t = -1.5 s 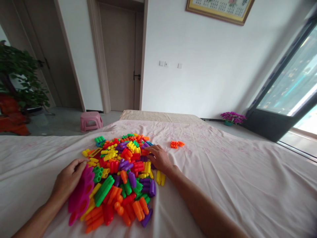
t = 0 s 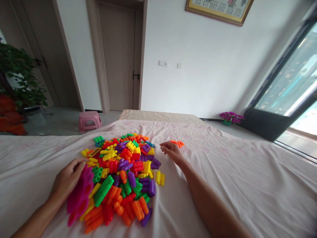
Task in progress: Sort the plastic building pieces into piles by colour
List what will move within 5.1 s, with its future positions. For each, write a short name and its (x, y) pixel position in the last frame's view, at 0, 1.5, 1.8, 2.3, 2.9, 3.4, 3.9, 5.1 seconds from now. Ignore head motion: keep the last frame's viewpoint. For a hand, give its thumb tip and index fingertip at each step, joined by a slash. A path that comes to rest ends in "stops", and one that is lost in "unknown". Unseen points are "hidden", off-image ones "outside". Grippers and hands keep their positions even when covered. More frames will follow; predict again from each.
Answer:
yellow ribbed building piece: (147, 167) (155, 151) (153, 164) (152, 162) (193, 144) (193, 146) stops
right hand: (162, 148)/(161, 147) (160, 149)/(157, 150) (153, 161)/(150, 156) (153, 167)/(150, 160) (195, 144)/(196, 141) (195, 150)/(193, 146) (165, 149)/(162, 149) (154, 153)/(150, 146)

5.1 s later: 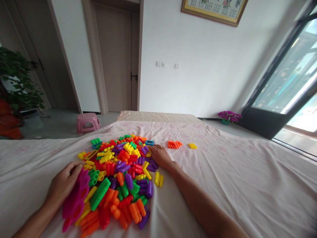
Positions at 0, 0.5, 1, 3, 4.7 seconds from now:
yellow plastic building piece: (148, 155) (148, 155) (147, 151) (196, 145) (196, 145)
yellow plastic building piece: hidden hidden (144, 150) (144, 150) (169, 140)
right hand: (151, 154)/(147, 147) (151, 154)/(148, 145) (149, 155)/(146, 154) (201, 144)/(206, 142) (171, 143)/(169, 138)

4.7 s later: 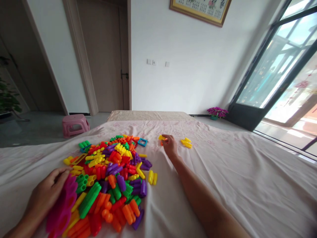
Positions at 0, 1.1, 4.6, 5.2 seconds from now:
yellow plastic building piece: (162, 138) (187, 141) hidden hidden
yellow plastic building piece: (143, 156) (143, 155) hidden (180, 140)
right hand: (164, 141)/(162, 136) (146, 156)/(144, 154) (176, 138)/(175, 135) (139, 164)/(135, 152)

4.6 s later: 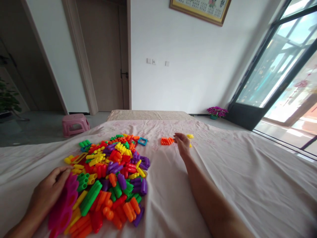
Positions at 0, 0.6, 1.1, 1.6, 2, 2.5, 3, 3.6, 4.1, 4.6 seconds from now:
yellow plastic building piece: (138, 165) (138, 165) (138, 165) (139, 165) (140, 163) (142, 152) (140, 163) (139, 163) stops
right hand: (176, 137)/(175, 135) (139, 163)/(135, 151) (140, 162)/(139, 160) (143, 168)/(139, 164) (140, 167)/(140, 165) (141, 157)/(143, 157) (138, 167)/(143, 165) (137, 166)/(141, 167) (137, 168)/(140, 168) (136, 165)/(143, 166)

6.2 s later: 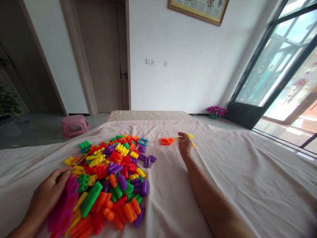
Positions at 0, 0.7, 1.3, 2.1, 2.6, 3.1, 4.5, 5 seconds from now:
yellow plastic building piece: (141, 173) (140, 172) (141, 169) (141, 169) (165, 136) (187, 140) hidden hidden
yellow plastic building piece: hidden hidden hidden (134, 155) (134, 155) (134, 155) (172, 136) (197, 142)
right hand: (181, 138)/(179, 134) (140, 173)/(137, 168) (143, 172)/(137, 171) (145, 170)/(137, 168) (165, 138)/(165, 134) (191, 139)/(193, 134) (173, 135)/(173, 132) (188, 139)/(187, 133)

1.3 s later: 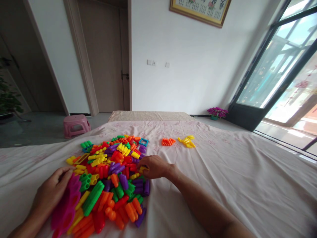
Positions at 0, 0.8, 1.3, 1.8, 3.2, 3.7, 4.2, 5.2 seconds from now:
yellow plastic building piece: (142, 169) (142, 169) (166, 137) (188, 141) hidden hidden hidden hidden
yellow plastic building piece: hidden (135, 155) (135, 155) (135, 155) (174, 136) (198, 143) stops
red plastic building piece: hidden hidden hidden (132, 168) (132, 168) (132, 168) (132, 168) (158, 143)
right hand: (144, 173)/(138, 171) (146, 170)/(138, 168) (166, 138)/(166, 134) (192, 140)/(194, 135) (174, 136)/(174, 133) (189, 140)/(188, 134) (136, 167)/(135, 161) (157, 146)/(158, 143)

